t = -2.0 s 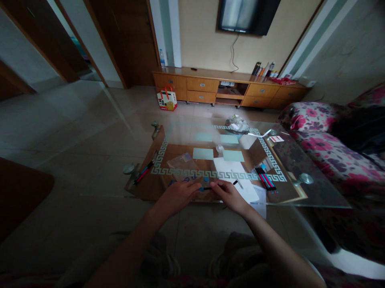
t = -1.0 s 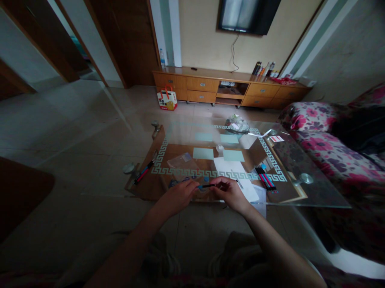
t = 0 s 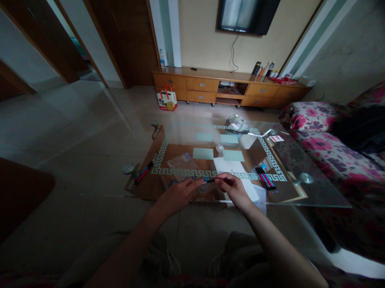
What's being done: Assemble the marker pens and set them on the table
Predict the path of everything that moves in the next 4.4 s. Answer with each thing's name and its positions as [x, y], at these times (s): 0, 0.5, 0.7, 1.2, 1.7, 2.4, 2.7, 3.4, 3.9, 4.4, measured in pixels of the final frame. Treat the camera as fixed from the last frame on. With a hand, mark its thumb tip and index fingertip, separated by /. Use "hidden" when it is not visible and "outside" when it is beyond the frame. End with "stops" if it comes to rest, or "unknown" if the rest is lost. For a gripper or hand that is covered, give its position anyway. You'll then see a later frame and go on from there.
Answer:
black pen tip section: [211, 180] [215, 177] [217, 176] [229, 172] [229, 180] stops
right hand: [217, 181]/[217, 180] [222, 177]/[221, 175] [223, 176]/[222, 174] [234, 172]/[232, 169] [232, 181]/[228, 178] [232, 183]/[227, 179] [232, 183]/[228, 179] [218, 187]/[215, 176] [210, 193]/[207, 176] [215, 187]/[212, 175]

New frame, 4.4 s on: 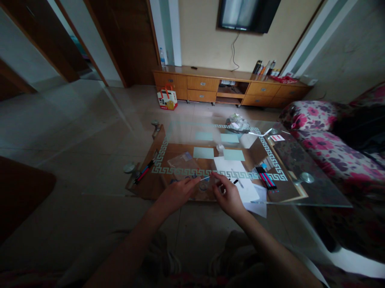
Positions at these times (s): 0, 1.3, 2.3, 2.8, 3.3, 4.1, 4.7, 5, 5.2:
thin white pen refill: [205, 178] [205, 179] [205, 180] [204, 178] [207, 177] [218, 176] [215, 185] [217, 178] [217, 178]
left hand: [192, 188]/[201, 179] [193, 188]/[202, 180] [192, 188]/[202, 180] [193, 188]/[202, 179] [203, 186]/[206, 180] [201, 184]/[203, 178] stops
right hand: [215, 187]/[212, 174] [223, 182]/[221, 176] [224, 183]/[221, 177] [214, 189]/[209, 185] [208, 194]/[204, 182] [214, 184]/[218, 172] [215, 191]/[212, 181] [219, 191]/[214, 184] [220, 190]/[215, 185]

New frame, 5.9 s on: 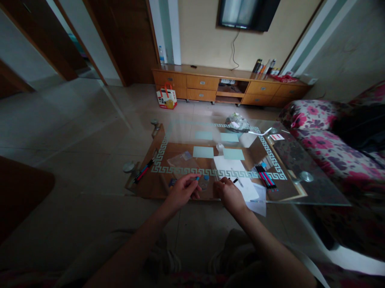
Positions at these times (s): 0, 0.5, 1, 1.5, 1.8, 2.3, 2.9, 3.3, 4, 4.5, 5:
blue and black pen barrel: [197, 179] [195, 179] [198, 187] [201, 188] [202, 187] [213, 183] [210, 181] stops
left hand: [199, 181]/[200, 177] [199, 179]/[199, 174] [195, 181]/[195, 179] [197, 183]/[198, 183] [195, 182]/[196, 180] [197, 179]/[197, 177] [201, 184]/[204, 180] [202, 183]/[206, 178] [198, 198]/[198, 181] [198, 201]/[199, 181] [194, 196]/[198, 181]
right hand: [221, 188]/[215, 184] [219, 187]/[214, 183] [208, 194]/[203, 184] [207, 195]/[203, 188] [208, 196]/[204, 189] [213, 187]/[211, 181] [211, 190]/[207, 189] [213, 190]/[208, 188] [216, 192]/[210, 187] [201, 216]/[196, 195] [198, 221]/[194, 195]

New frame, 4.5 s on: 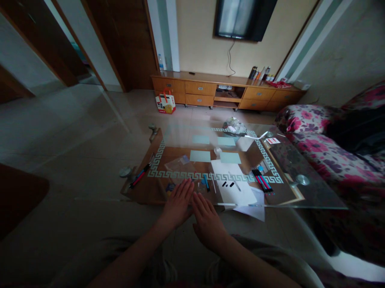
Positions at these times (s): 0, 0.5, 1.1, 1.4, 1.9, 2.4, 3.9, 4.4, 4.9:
blue and black pen barrel: [207, 185] [207, 185] [207, 185] [202, 188] [204, 191] [199, 192] [193, 201] stops
left hand: [194, 205]/[195, 186] [190, 201]/[194, 185] [196, 206]/[202, 189] [196, 204]/[201, 189] [196, 201]/[200, 188] [194, 196]/[198, 191] [189, 185]/[189, 185] [191, 188]/[193, 186] [193, 189]/[196, 188]
right hand: [197, 222]/[192, 199] [193, 226]/[190, 200] [207, 212]/[203, 188] [204, 207]/[200, 190] [203, 206]/[199, 192] [206, 199]/[199, 198] [194, 202]/[193, 199] stops

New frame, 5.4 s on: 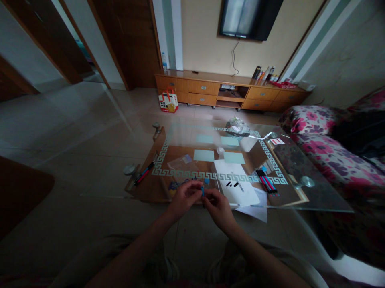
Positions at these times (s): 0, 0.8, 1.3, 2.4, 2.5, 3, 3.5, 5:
blue and black pen barrel: [203, 196] [196, 186] [197, 186] [197, 187] [197, 187] [198, 187] [198, 188] [200, 191]
left hand: [202, 193]/[203, 186] [197, 185]/[198, 182] [197, 186]/[198, 182] [198, 187]/[200, 183] [198, 186]/[200, 183] [198, 187]/[200, 183] [198, 187]/[199, 183] [202, 190]/[203, 187]
right hand: [204, 198]/[202, 194] [221, 193]/[218, 191] [221, 194]/[218, 196] [222, 193]/[220, 197] [222, 194]/[220, 197] [221, 196]/[222, 199] [222, 199]/[223, 200] [217, 186]/[215, 187]

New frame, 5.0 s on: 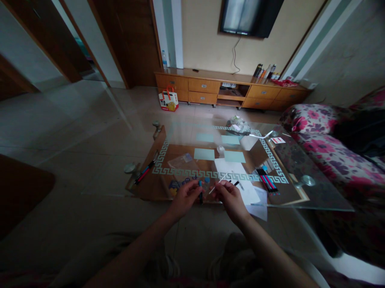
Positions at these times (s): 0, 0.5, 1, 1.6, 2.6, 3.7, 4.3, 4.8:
blue and black pen barrel: [200, 190] [204, 198] [205, 200] [205, 202] [206, 202] stops
left hand: [202, 188]/[204, 186] [207, 195]/[209, 194] [208, 198]/[211, 197] [210, 200]/[211, 201] [209, 200]/[211, 202] [209, 198]/[209, 203] [209, 199]/[210, 203] [211, 204]/[210, 190]
right hand: [217, 185]/[216, 186] [223, 181]/[222, 183] [222, 182]/[223, 179] [219, 184]/[216, 187] [215, 187]/[215, 186] [214, 188]/[213, 191] [212, 190]/[211, 192] [211, 191]/[210, 193]

